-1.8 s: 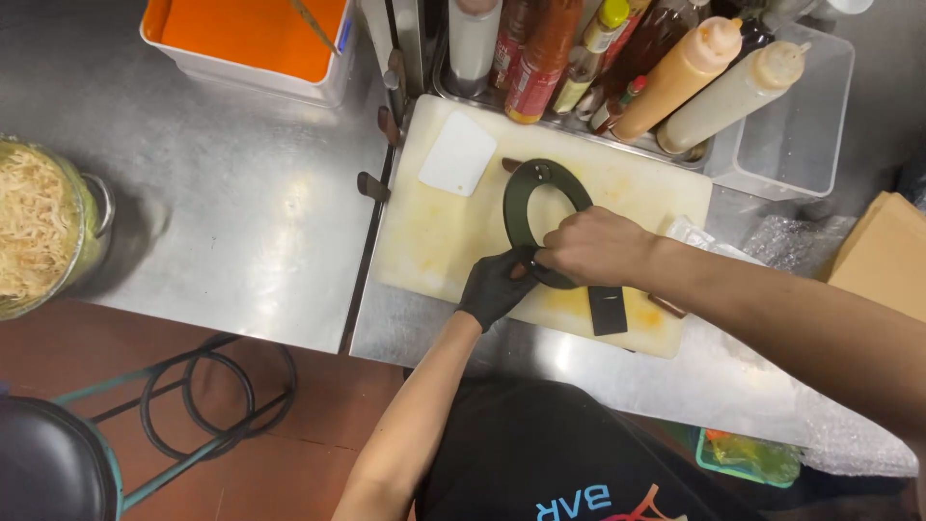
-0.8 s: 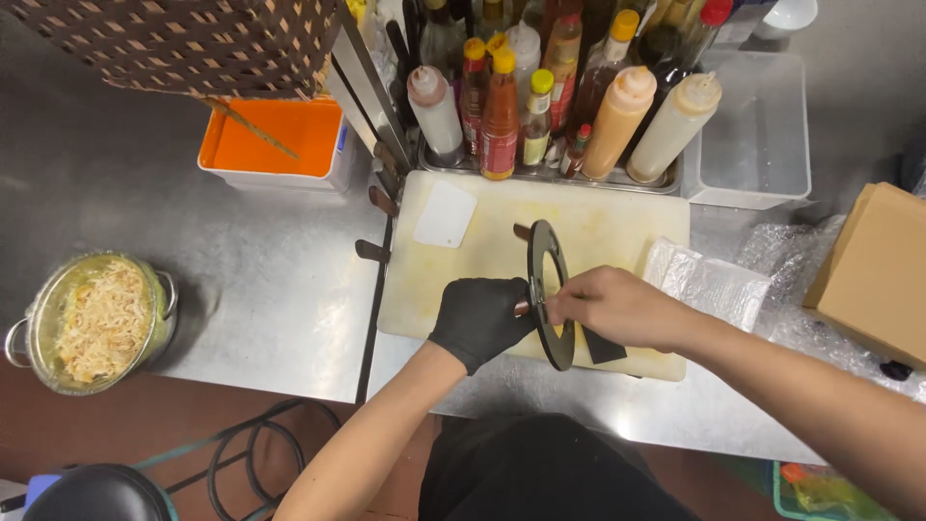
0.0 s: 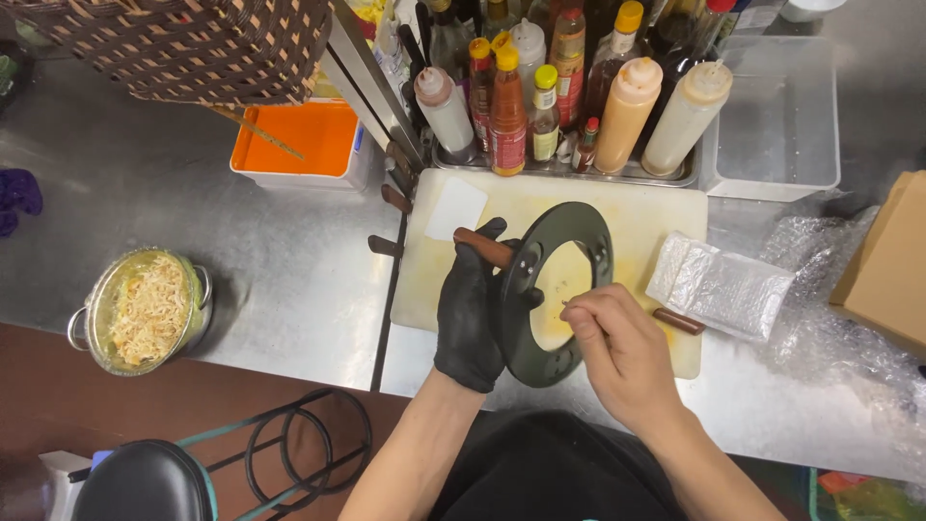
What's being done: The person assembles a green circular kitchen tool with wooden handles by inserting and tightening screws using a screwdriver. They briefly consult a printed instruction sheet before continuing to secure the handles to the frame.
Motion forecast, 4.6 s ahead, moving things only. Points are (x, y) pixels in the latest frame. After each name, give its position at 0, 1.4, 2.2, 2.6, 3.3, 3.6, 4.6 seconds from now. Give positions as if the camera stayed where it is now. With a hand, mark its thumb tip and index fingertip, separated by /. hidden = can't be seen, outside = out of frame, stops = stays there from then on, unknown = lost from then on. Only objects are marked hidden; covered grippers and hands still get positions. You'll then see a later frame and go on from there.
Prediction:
green ring with wooden handles: (554, 294) (567, 366) (553, 381) (554, 380) (551, 377) (562, 374) (591, 352)
small screwdriver: (570, 305) (630, 254) (588, 313) (579, 323) (573, 326) (577, 326) (604, 329)
left hand: (463, 245)/(499, 229) (540, 345)/(523, 246) (544, 335)/(540, 262) (544, 335)/(535, 253) (549, 322)/(520, 255) (559, 346)/(540, 248) (593, 354)/(575, 259)
right hand: (579, 316)/(569, 318) (632, 260)/(624, 278) (596, 312)/(596, 312) (593, 314)/(620, 339) (588, 323)/(612, 338) (598, 329)/(616, 339) (613, 333)/(603, 348)

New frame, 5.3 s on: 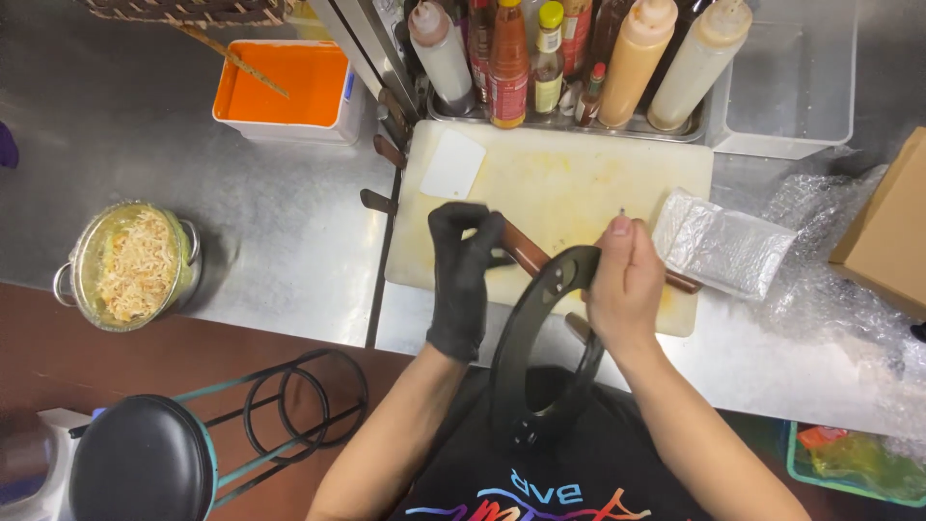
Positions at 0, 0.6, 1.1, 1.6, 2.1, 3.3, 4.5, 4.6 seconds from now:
green ring with wooden handles: (547, 344) (516, 370) (499, 376) (506, 385) (510, 379) (501, 376) (503, 392) (507, 393)
small screwdriver: (622, 216) (562, 298) (528, 301) (529, 308) (537, 303) hidden (515, 316) (515, 319)
left hand: (495, 215)/(495, 205) (511, 244)/(521, 250) (495, 247)/(507, 268) (492, 251)/(519, 271) (499, 242)/(567, 265) (434, 245)/(528, 284) (432, 246)/(513, 272) (435, 247)/(517, 282)
right hand: (623, 221)/(598, 256) (552, 292)/(544, 298) (540, 297)/(536, 301) (539, 305)/(544, 334) (552, 303)/(566, 319) (520, 302)/(540, 323) (531, 318)/(535, 338) (527, 315)/(531, 339)

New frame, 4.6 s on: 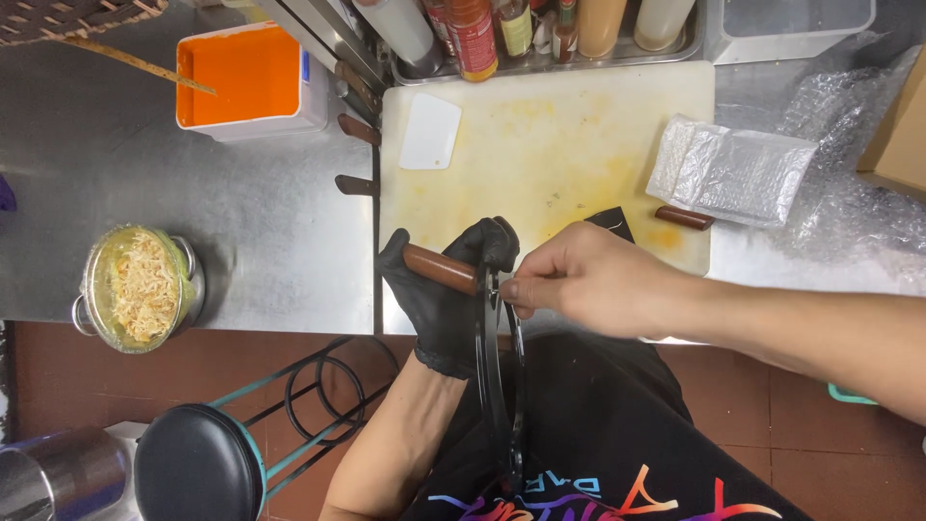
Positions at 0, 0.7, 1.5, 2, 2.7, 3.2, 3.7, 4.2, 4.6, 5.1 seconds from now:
green ring with wooden handles: (499, 373) (502, 354) (474, 350) (482, 372) (490, 375) (500, 373) (509, 371) (517, 370) (503, 353) (508, 317)
small screwdriver: (502, 292) (561, 239) (527, 229) (473, 269) (480, 282) (497, 278) (512, 277) (533, 253) (546, 237) (623, 210)
left hand: (400, 230)/(495, 253) (407, 210)/(491, 248) (382, 218)/(457, 247) (397, 237)/(464, 274) (417, 244)/(483, 280) (421, 253)/(488, 286) (437, 244)/(503, 277) (443, 244)/(509, 275) (432, 213)/(497, 239) (459, 200)/(483, 204)
right hand: (514, 285)/(522, 311) (570, 240)/(568, 256) (538, 242)/(517, 235) (479, 269)/(489, 265) (489, 273)/(535, 280) (497, 269)/(519, 302) (520, 277)/(562, 283) (519, 274)/(550, 314) (569, 225)/(577, 256) (569, 213)/(614, 252)

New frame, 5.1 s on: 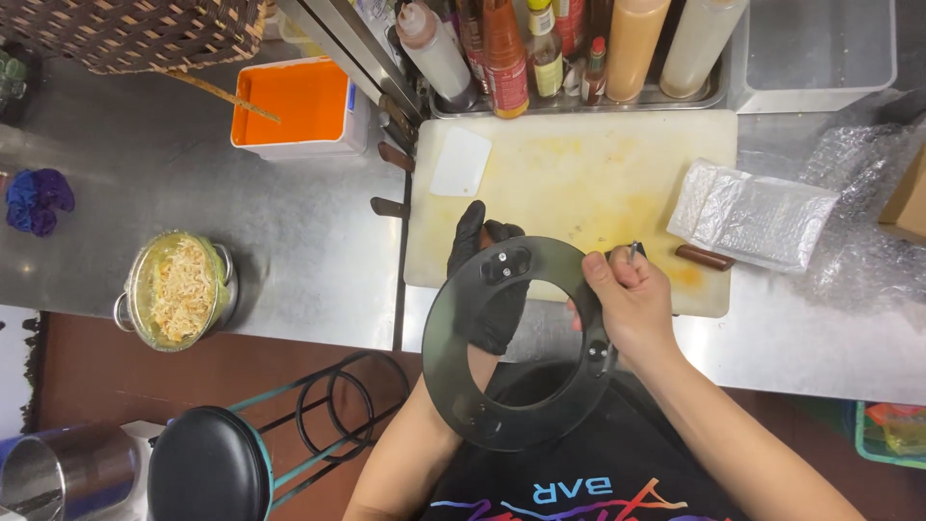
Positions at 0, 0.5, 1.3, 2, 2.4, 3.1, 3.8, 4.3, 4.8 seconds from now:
green ring with wooden handles: (521, 343) (661, 340) (736, 280) (553, 214) (480, 193) (515, 193) (560, 270) (583, 298) (576, 287)
small screwdriver: (634, 250) hidden hidden (706, 206) (632, 218) (542, 288) (543, 330) (555, 355) (578, 317)
left hand: (481, 231)/(504, 235) (568, 237)/(562, 216) (623, 328)/(599, 270) (617, 308)/(609, 300) (518, 271)/(537, 279) (506, 260)/(530, 284) (537, 287)/(533, 332) (561, 346)/(548, 337) (540, 318)/(507, 325)
right hand: (583, 250)/(624, 289) (594, 261)/(611, 298) (628, 201)/(631, 255) (670, 175)/(677, 235) (592, 206)/(618, 251) (552, 280)/(588, 292) (572, 323)/(597, 342) (578, 361)/(594, 367) (650, 206)/(617, 237)

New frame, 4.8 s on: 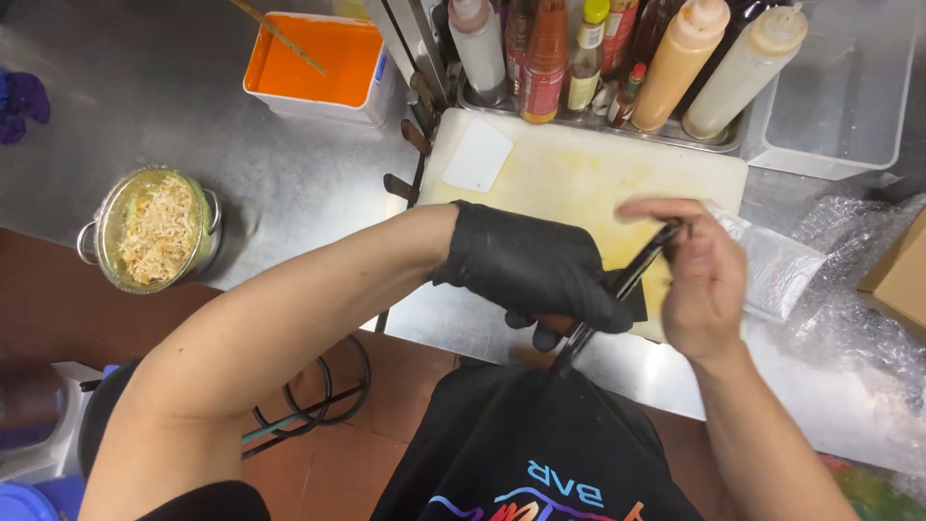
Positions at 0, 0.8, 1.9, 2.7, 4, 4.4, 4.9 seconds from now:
green ring with wooden handles: (615, 300) (564, 367) (571, 384) (566, 385) (559, 381) (561, 381) (573, 381)
small screwdriver: (591, 329) (630, 281) (615, 326) (604, 320) (608, 316) (613, 313) (610, 320)
left hand: (580, 323)/(548, 324) (559, 232)/(581, 257) (555, 246)/(565, 273) (553, 246)/(561, 270) (528, 232)/(554, 259) (531, 236)/(556, 264) (556, 239)/(571, 273)
right hand: (704, 234)/(652, 258) (642, 279)/(623, 314) (619, 324)/(619, 322) (624, 326)/(608, 331) (628, 316)/(626, 313) (632, 312)/(630, 312) (630, 322)/(631, 324)

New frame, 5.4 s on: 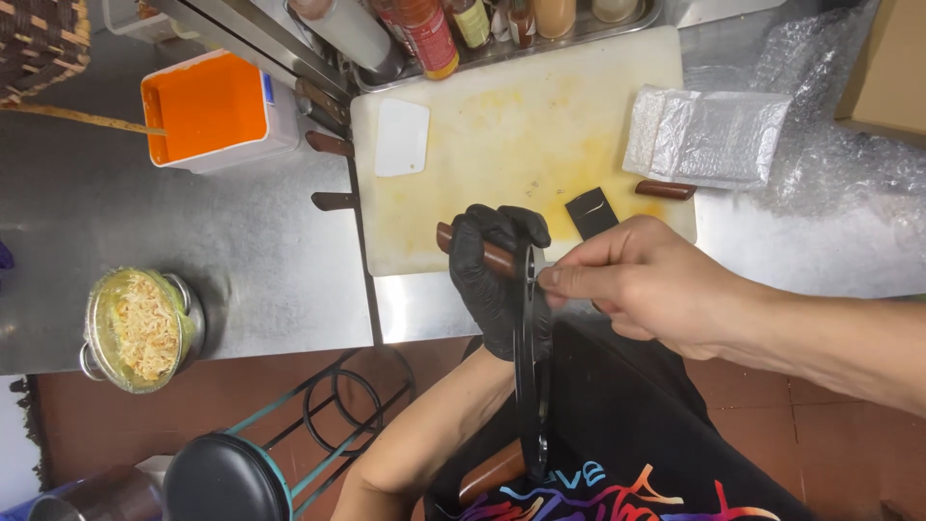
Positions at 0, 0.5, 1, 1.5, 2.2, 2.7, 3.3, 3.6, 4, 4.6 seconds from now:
green ring with wooden handles: (532, 362) (553, 333) (576, 319) (501, 335) (526, 352) (550, 356) (555, 351) (538, 344) (524, 352) (531, 355)
small screwdriver: (555, 246) (574, 214) (592, 162) (568, 196) (515, 275) (538, 276) (634, 247) (544, 278) (532, 280) (558, 278)
left hand: (476, 221)/(497, 246) (512, 196)/(522, 214) (552, 217)/(525, 208) (413, 236)/(465, 208) (413, 222)/(465, 196) (431, 212)/(463, 198) (440, 209)/(466, 198) (450, 205)/(474, 197) (464, 228)/(500, 218) (500, 233)/(531, 231)
right hand: (542, 280)/(536, 302) (615, 155)/(562, 180) (549, 228)/(559, 184) (536, 193)/(548, 210) (523, 275)/(532, 271) (555, 273)/(564, 265) (579, 251)/(585, 273) (558, 282)/(575, 280) (552, 279)/(558, 275) (569, 273)/(583, 304)

